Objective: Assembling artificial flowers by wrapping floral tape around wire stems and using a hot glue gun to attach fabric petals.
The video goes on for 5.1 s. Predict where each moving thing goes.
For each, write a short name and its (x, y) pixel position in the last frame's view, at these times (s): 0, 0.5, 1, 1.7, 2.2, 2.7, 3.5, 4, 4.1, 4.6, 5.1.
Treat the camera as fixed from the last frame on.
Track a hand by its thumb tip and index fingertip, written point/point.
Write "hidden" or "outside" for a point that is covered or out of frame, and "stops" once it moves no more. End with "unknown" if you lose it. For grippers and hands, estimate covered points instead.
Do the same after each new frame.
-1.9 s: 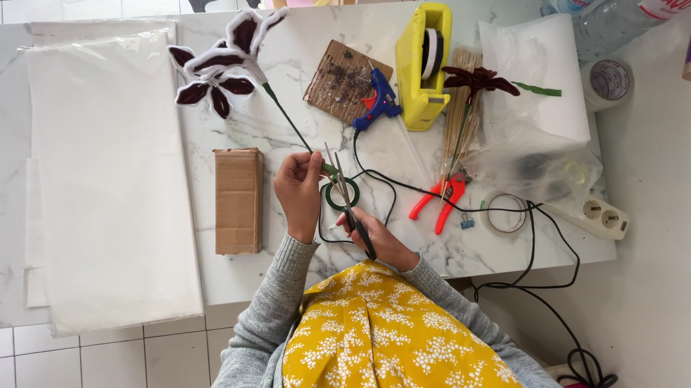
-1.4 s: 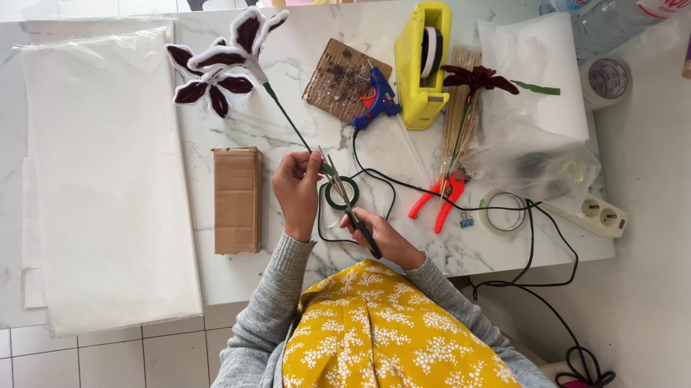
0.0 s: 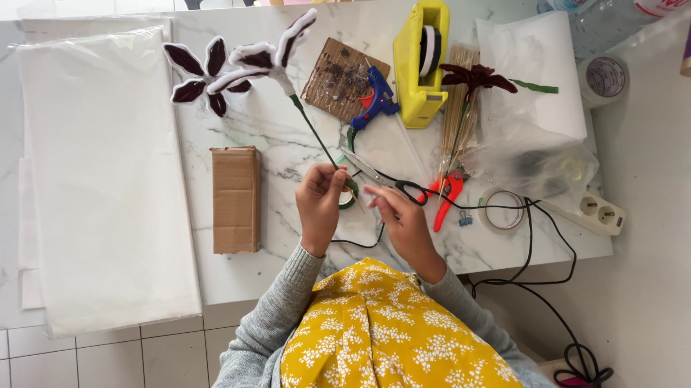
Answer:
white and maroon flower with long green stem: (285, 84) (276, 97) (247, 132) (253, 155) (243, 165) (208, 188) (208, 189) (218, 190) (219, 190) (225, 193) (219, 194)
blue hot glue gun: (379, 96) (379, 96) (379, 96) (379, 96) (379, 96) (378, 97) (401, 110) (380, 179) stops
glue-stained cardboard square: (343, 81) (343, 81) (343, 81) (343, 81) (343, 81) (343, 81) (354, 108) (347, 107) stops
left hand: (342, 169)/(343, 169) (338, 176)/(340, 172) (333, 177)/(334, 176) (343, 172)/(346, 169) (339, 168)/(337, 166) (299, 161)/(299, 161) (295, 153)/(294, 154) (305, 153)/(303, 154) (308, 154)/(305, 155) (313, 157)/(310, 156) (307, 156)/(304, 155)
right hand: (374, 202)/(365, 189) (348, 204)/(350, 197) (342, 187)/(342, 185) (355, 177)/(358, 174) (353, 177)/(350, 177) (360, 122)/(360, 112) (376, 148)/(408, 132) (378, 189)/(370, 187) (379, 187)/(371, 188) (376, 182)/(366, 193) (378, 178)/(373, 186)

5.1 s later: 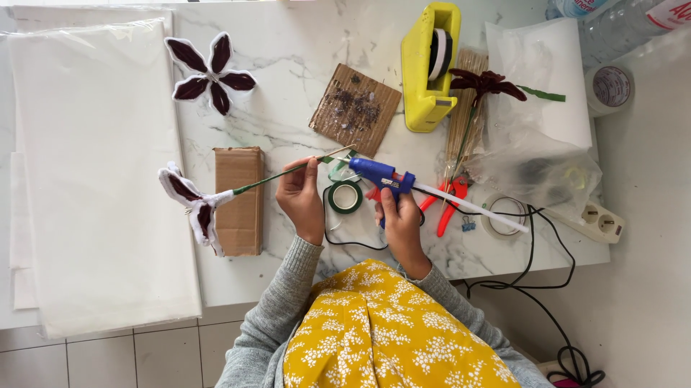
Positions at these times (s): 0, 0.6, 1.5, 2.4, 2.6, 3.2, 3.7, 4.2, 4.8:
white and maroon flower with long green stem: (223, 197) (217, 172) (226, 156) (227, 161) (231, 164) (234, 173) (244, 162) (264, 118) (303, 95)
blue hot glue gun: (387, 180) (389, 130) stops
left hand: (314, 159)/(311, 158) (322, 172)/(319, 171) (329, 174)/(328, 171) (326, 173)/(326, 171) (328, 173)/(328, 172) (337, 175)/(337, 172) (339, 180)/(342, 176) (344, 173)/(343, 158) (343, 171)/(346, 169)
right hand: (386, 184)/(380, 192) (362, 174)/(351, 165) (356, 184)/(357, 186) (355, 184)/(353, 181) (349, 182)/(347, 173) (348, 179)/(346, 179) (347, 182)/(346, 185) (357, 178)/(350, 179) (359, 177)/(356, 180)

